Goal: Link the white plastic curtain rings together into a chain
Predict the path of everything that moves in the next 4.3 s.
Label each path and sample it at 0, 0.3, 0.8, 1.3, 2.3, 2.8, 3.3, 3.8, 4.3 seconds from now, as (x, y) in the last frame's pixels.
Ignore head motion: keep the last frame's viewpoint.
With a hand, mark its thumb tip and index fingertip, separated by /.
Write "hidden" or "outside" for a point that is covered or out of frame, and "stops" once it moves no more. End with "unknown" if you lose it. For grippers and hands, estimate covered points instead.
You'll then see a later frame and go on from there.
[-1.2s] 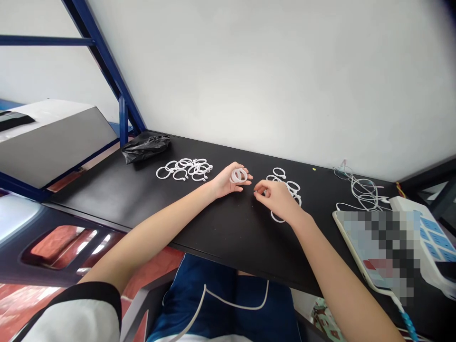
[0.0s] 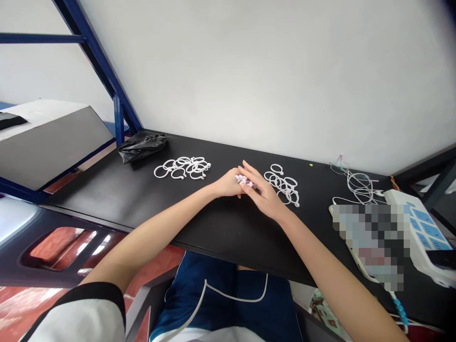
bunch of white curtain rings: (244, 180) (246, 178) (248, 185) (259, 179) (248, 190) (247, 212) (254, 207) (213, 159) (211, 163)
left hand: (254, 191)/(253, 187) (254, 188)/(256, 182) (252, 199)/(260, 168) (261, 185)/(256, 183) (248, 198)/(247, 208) (241, 220)/(247, 234) (245, 216)/(251, 233) (214, 167)/(209, 172) (213, 155)/(211, 165)
right hand: (243, 185)/(238, 167) (253, 182)/(252, 177) (246, 183)/(240, 179) (258, 180)/(256, 182) (248, 207)/(248, 197) (280, 178)/(251, 223) (282, 173)/(267, 225) (278, 161)/(273, 168) (282, 163)/(280, 168)

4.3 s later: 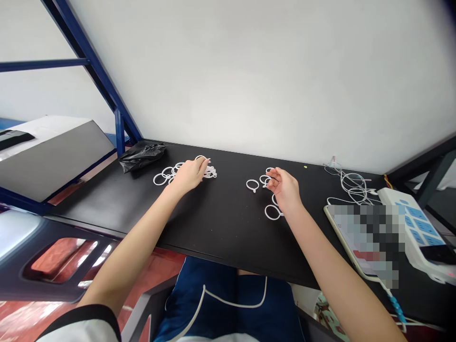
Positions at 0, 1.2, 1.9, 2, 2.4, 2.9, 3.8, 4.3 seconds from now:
bunch of white curtain rings: hidden hidden (249, 177) (250, 176) (252, 181) (250, 183) (238, 174) (244, 179)
left hand: (209, 162)/(208, 171) (247, 185)/(243, 190) (238, 170)/(240, 172) (240, 173)/(242, 173) (256, 196)/(261, 186) (257, 182)/(259, 195) (248, 171)/(248, 180) (254, 179)/(256, 186)
right hand: (275, 166)/(274, 172) (264, 186)/(258, 183) (247, 176)/(252, 177) (246, 173)/(248, 176) (247, 182)/(248, 183) (249, 183)/(254, 183) (268, 174)/(271, 171) (258, 180)/(258, 183)

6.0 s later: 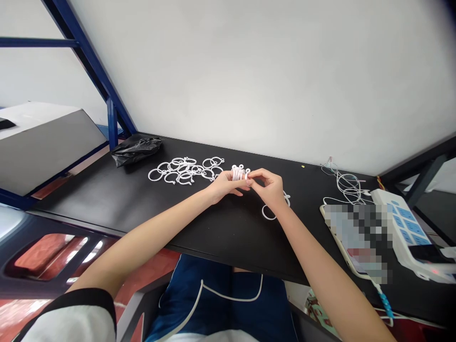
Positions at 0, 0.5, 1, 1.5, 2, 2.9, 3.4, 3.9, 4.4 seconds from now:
bunch of white curtain rings: (239, 173) (248, 177) (242, 182) (241, 186) (239, 200) (235, 178) (215, 167) (207, 173) (207, 173)
left hand: (255, 182)/(250, 181) (258, 190)/(258, 190) (254, 191)/(255, 196) (248, 194)/(244, 208) (237, 209)/(233, 217) (236, 182)/(231, 191) (214, 174)/(208, 175) (211, 162)/(204, 165) (259, 202)/(257, 196)
right hand: (247, 179)/(248, 180) (240, 182)/(242, 165) (240, 180)/(232, 175) (246, 198)/(235, 178) (243, 215)/(240, 199) (258, 160)/(243, 174) (275, 160)/(275, 164) (292, 160)/(289, 161) (274, 184)/(275, 185)

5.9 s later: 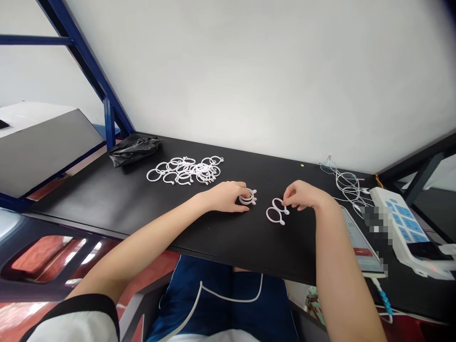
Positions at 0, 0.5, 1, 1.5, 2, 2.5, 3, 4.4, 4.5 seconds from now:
bunch of white curtain rings: (247, 197) (247, 178) (243, 176) (241, 175) (244, 180) (251, 183) (249, 186) (245, 182) (245, 182)
left hand: (249, 208)/(244, 203) (253, 179)/(248, 187) (248, 174)/(250, 180) (246, 167)/(249, 177) (254, 182)/(253, 184) (258, 198)/(259, 196) (258, 194)/(259, 199) (254, 181)/(258, 193) (254, 180)/(257, 193)
right hand: (280, 204)/(285, 203) (277, 212)/(279, 210) (281, 213)/(279, 215) (265, 202)/(268, 205) (251, 179)/(246, 180) (244, 178)/(238, 172) (242, 177)/(238, 166) (248, 172)/(238, 169) (248, 172)/(239, 168)

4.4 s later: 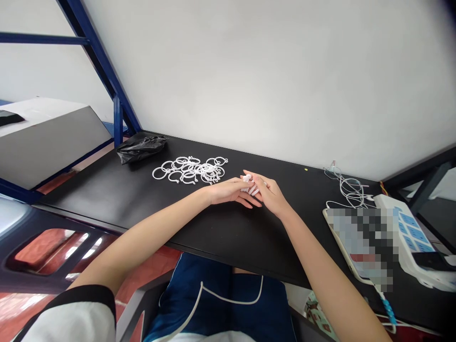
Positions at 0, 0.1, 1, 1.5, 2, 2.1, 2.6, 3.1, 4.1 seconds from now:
bunch of white curtain rings: (250, 184) (250, 184) (248, 186) (250, 188) (247, 192) (248, 194) (245, 206) (246, 207) (248, 215)
left hand: (259, 183)/(262, 196) (259, 182)/(262, 195) (259, 199)/(262, 202) (260, 202)/(263, 206) (257, 201)/(256, 213) (254, 204)/(254, 218) (242, 215)/(241, 230) (242, 213)/(242, 228) (241, 217)/(242, 226)
right hand: (253, 174)/(243, 171) (253, 174)/(244, 170) (244, 185)/(236, 178) (243, 185)/(238, 182) (251, 186)/(239, 179) (261, 174)/(245, 177) (254, 228)/(247, 207) (266, 171)/(255, 208) (245, 242)/(243, 224)

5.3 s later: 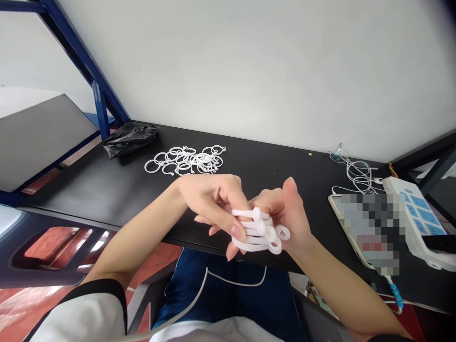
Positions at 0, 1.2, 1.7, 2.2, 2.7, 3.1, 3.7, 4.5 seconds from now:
bunch of white curtain rings: (258, 231) (270, 203) (262, 182) (253, 169) (250, 185) (256, 172) (271, 160) (261, 171)
pile of white curtain rings: (187, 161) (187, 161) (187, 161) (187, 161) (198, 161) (214, 165) (237, 176) (240, 174)
single white curtain ring: hidden hidden hidden (256, 212) (255, 213) (253, 187) (272, 176) hidden
left hand: (245, 236)/(240, 259) (254, 202)/(246, 210) (259, 176)/(255, 184) (183, 155)/(183, 148) (184, 154)/(179, 146) (206, 160)/(202, 149) (237, 159)/(235, 150) (246, 175)/(242, 164)
right hand: (290, 173)/(273, 236) (282, 155)/(286, 208) (270, 154)/(268, 188) (256, 160)/(253, 176) (255, 203)/(260, 198) (259, 181)/(264, 182) (271, 167)/(271, 166) (269, 167)/(264, 166)

